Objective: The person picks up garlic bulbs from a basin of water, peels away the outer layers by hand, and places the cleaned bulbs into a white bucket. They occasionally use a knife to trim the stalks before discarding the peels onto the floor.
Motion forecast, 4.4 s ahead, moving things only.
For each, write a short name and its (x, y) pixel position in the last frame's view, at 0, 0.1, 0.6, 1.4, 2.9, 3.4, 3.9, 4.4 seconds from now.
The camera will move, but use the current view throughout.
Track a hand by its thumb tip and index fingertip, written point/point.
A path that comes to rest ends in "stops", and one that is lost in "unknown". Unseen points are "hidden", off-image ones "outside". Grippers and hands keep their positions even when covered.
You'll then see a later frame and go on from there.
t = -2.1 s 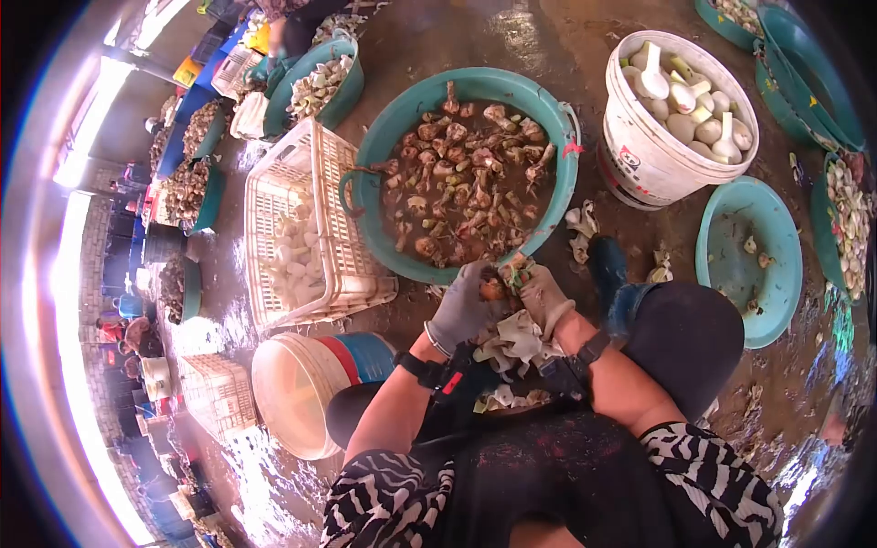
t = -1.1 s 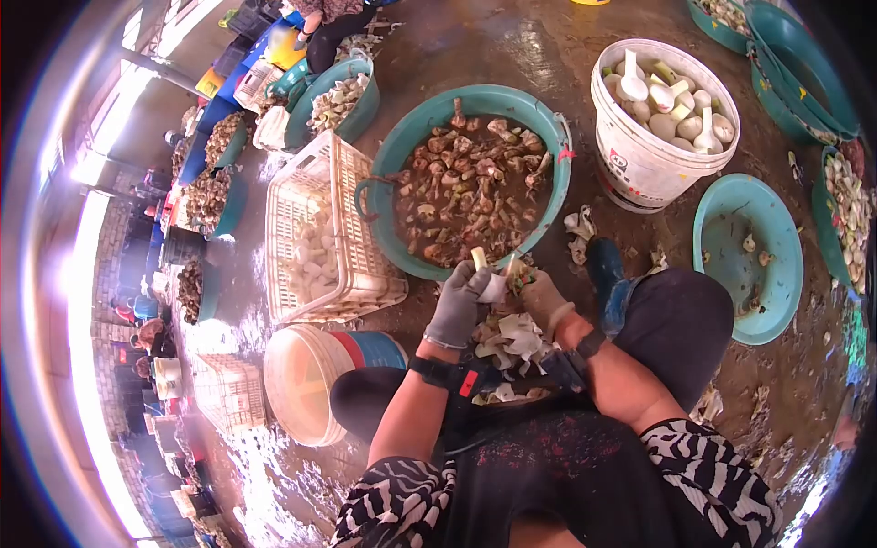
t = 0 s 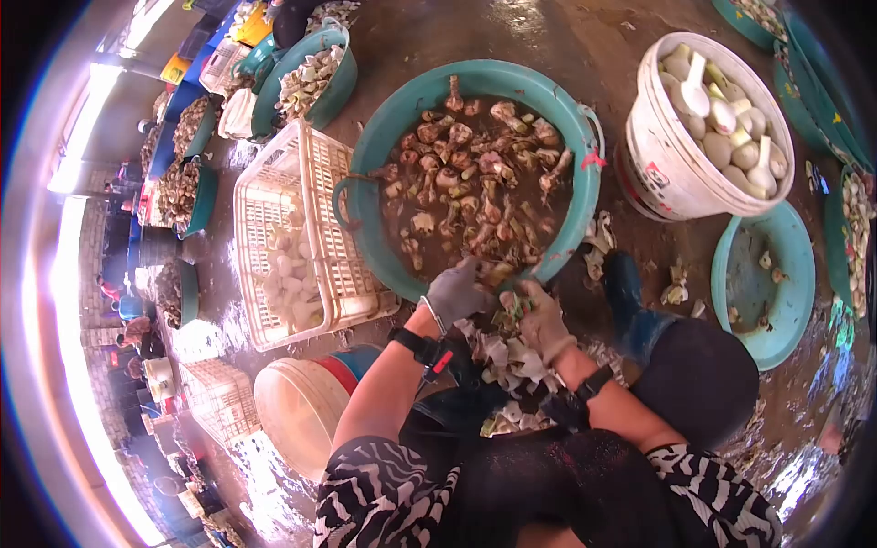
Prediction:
small knife with green handle: (513, 306) (523, 299) (537, 327) (534, 333) (519, 305) (540, 306) (535, 320) (534, 312)
garlic bulb: (491, 275) (509, 292) (505, 330) (512, 329) hidden hidden hidden hidden
garlic bulb: hidden hidden hidden hidden hidden (511, 315) (512, 341) (516, 324)
left hand: (493, 303)/(478, 261) (512, 324)/(502, 274) (491, 325)/(507, 320) (514, 332)/(515, 315) (452, 242)/(448, 238) (503, 320)/(505, 293) (530, 362)/(519, 325) (505, 330)/(516, 335)
right hand: (506, 299)/(503, 290) (511, 300)/(506, 291) (526, 335)/(517, 327) (522, 345)/(511, 333) (518, 307)/(513, 297) (532, 293)/(519, 300) (528, 332)/(526, 330) (523, 319)/(513, 309)

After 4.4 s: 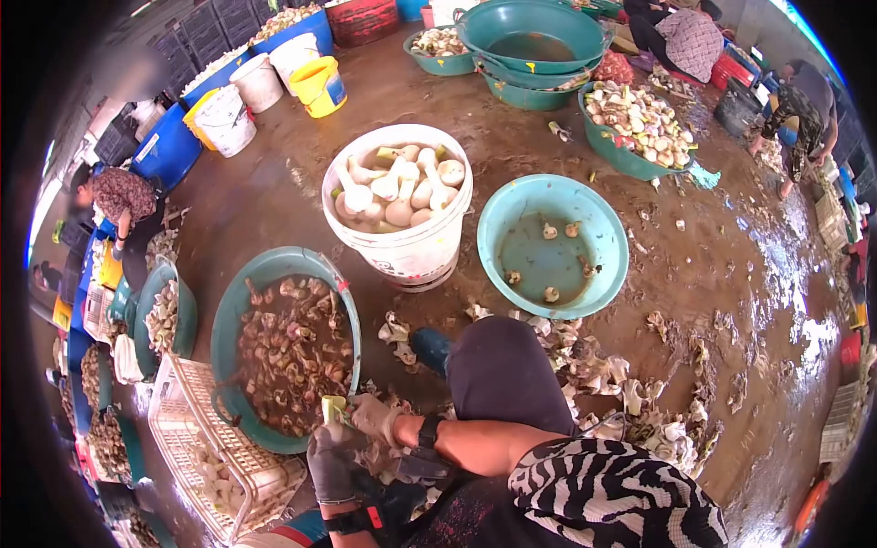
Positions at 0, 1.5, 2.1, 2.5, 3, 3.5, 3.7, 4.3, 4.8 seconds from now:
small knife with green handle: (348, 410) (336, 409) (346, 423) (350, 434) (338, 395) (350, 412) (351, 416) stops
garlic bulb: (334, 422) (312, 416) (306, 431) hidden hidden hidden hidden hidden hidden
garlic bulb: hidden hidden hidden hidden (334, 402) (338, 432) (337, 438) stops
left hand: (320, 427)/(334, 428) (308, 406)/(312, 401) (288, 421)/(304, 412) (266, 387)/(273, 386) (334, 405)/(327, 398) (355, 438)/(331, 422) (354, 444)/(330, 429) (348, 445)/(335, 432) (347, 443)/(339, 435)
right hand: (344, 418)/(333, 415) (326, 413)/(326, 416) (336, 432)/(341, 432) (356, 443)/(351, 428) (346, 412)/(342, 397) (343, 421)/(339, 424) (346, 424)/(344, 432) (347, 432)/(351, 442) (349, 428)/(352, 438)

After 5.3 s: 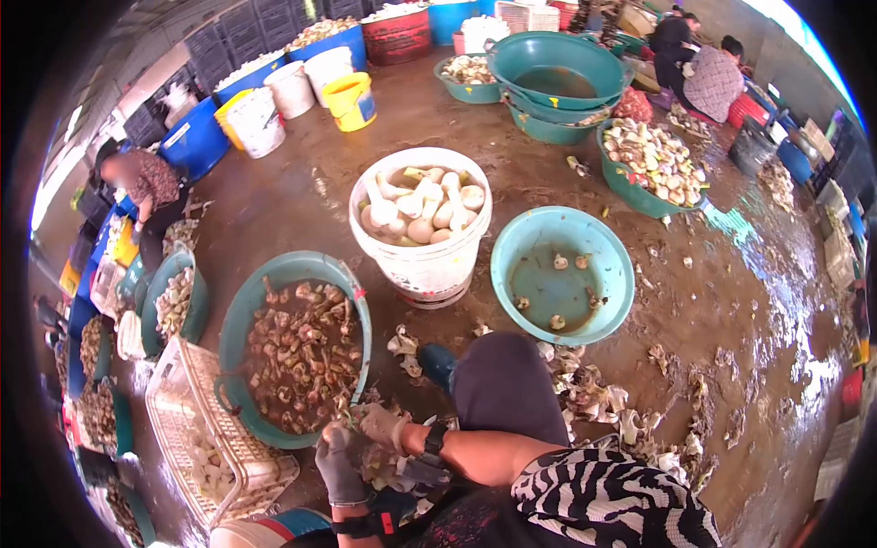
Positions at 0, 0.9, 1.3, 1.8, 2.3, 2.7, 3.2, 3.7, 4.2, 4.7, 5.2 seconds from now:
small knife with green handle: (352, 414) (364, 423) (369, 427) (336, 411) (343, 419) (350, 420) (366, 442) (332, 407) (350, 442) hidden hidden
garlic bulb: (338, 432) (341, 407) (326, 429) (313, 411) (321, 424) (329, 423) (321, 428) (285, 410) hidden hidden hidden
left hand: (323, 429)/(341, 431) (331, 415)/(341, 404) (293, 420)/(308, 408) (308, 404)/(312, 397) (318, 420)/(319, 410) (324, 418)/(325, 408) (306, 423)/(312, 411) (269, 404)/(279, 398) (235, 400)/(244, 397) (300, 372)/(304, 370) (325, 401)/(334, 396)
right hand: (350, 423)/(344, 426) (354, 427)/(351, 416) (378, 441)/(374, 437) (336, 413)/(334, 409) (330, 419)/(337, 424) (338, 421)/(347, 425) (376, 445)/(371, 441) (341, 422)/(332, 407) (357, 450)/(353, 439) (353, 418)/(357, 418) (340, 413)/(347, 426)

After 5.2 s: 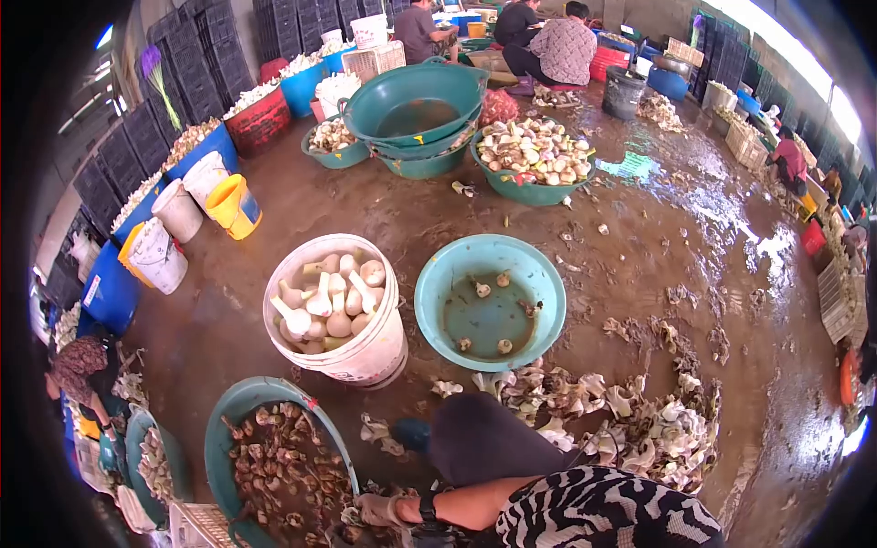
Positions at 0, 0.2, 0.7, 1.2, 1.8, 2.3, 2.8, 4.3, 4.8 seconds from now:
small knife with green handle: hidden hidden hidden (363, 519) (393, 537) (361, 521) (353, 499) (392, 540) (351, 538)
garlic bulb: (351, 516) (354, 518) (352, 525) (347, 538) outside hidden hidden hidden hidden
garlic bulb: hidden hidden hidden hidden hidden hidden (348, 516) (306, 534) (312, 527)
left hand: (331, 516)/(336, 506) (336, 533)/(344, 522) (354, 525)/(358, 514) (321, 536)/(348, 528) outside (313, 466)/(308, 477) (362, 521)/(330, 504) (287, 544)/(292, 528) (298, 537)/(306, 522)
right hand: (350, 516)/(363, 525) (355, 516)/(360, 521) (359, 524)/(357, 523) (363, 536)/(346, 533) (407, 542)/(394, 533) (377, 526)/(361, 515) (351, 508)/(344, 508) (405, 543)/(391, 533) (354, 546)/(343, 547)

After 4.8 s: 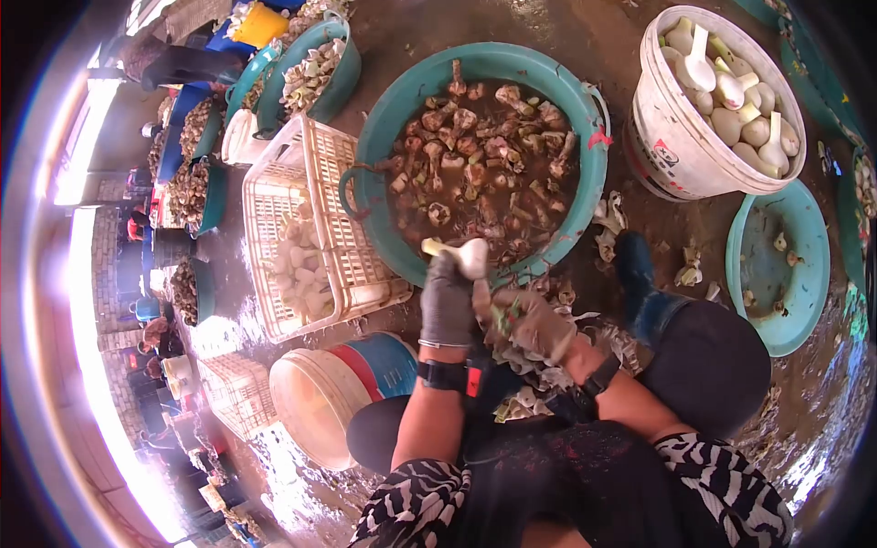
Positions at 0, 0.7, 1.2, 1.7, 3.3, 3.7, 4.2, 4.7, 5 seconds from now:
small knife with green handle: (504, 315) (520, 298) (540, 290) (547, 321) (522, 305) (525, 299) (535, 306) (548, 314) (534, 312)
garlic bulb: hidden hidden (510, 299) (511, 331) (292, 235) hidden hidden hidden hidden
large garlic bulb: hidden hidden hidden hidden hidden (473, 179) (513, 296) (520, 338) (502, 326)
left hand: (440, 255)/(467, 247) (483, 213)/(475, 212) (521, 323)/(508, 282) (526, 341)/(503, 308) (295, 232)/(322, 207) (477, 191)/(466, 194) (517, 296)/(512, 290) (544, 356)/(514, 307) (479, 315)/(505, 309)
right hand: (498, 328)/(482, 315) (523, 309)/(520, 283) (525, 287)/(518, 282) (532, 332)/(520, 327) (526, 319)/(527, 300) (527, 310)/(525, 291) (518, 305)/(521, 284) (535, 325)/(525, 324) (527, 323)/(516, 317)

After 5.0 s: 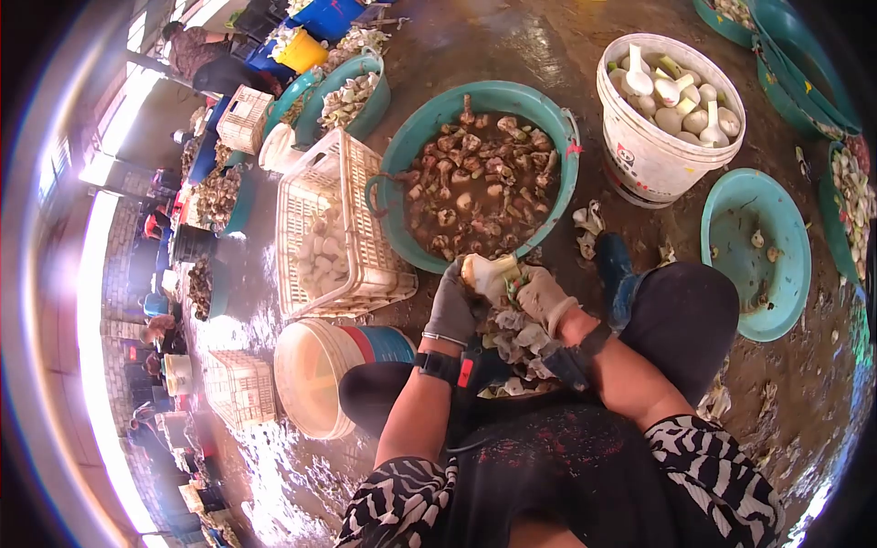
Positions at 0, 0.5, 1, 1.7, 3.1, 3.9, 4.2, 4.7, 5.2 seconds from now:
small knife with green handle: (515, 281) (525, 268) hidden hidden (522, 261) (527, 264) (539, 258) (534, 263) (500, 244)
large garlic bulb: (484, 274) (497, 265) (449, 242) (657, 77) hidden hidden hidden hidden hidden
garlic bulb with thick stalk: hidden hidden hidden hidden (481, 216) (491, 273) (499, 265) (493, 267) (417, 216)
left hand: (465, 260)/(486, 259) (495, 255)/(483, 244) (423, 239)/(441, 228) (569, 111)/(577, 117) (471, 214)/(483, 198) (475, 254)/(494, 260) (480, 249)/(504, 258) (473, 243)/(496, 243) (394, 214)/(412, 204)
right hand: (509, 291)/(500, 285) (521, 275)/(507, 260) (523, 326)/(527, 320) (523, 280)/(519, 273) (516, 247)/(508, 258) (524, 275)/(512, 263) (517, 266)/(509, 258) (518, 281)/(519, 270) (506, 250)/(501, 232)

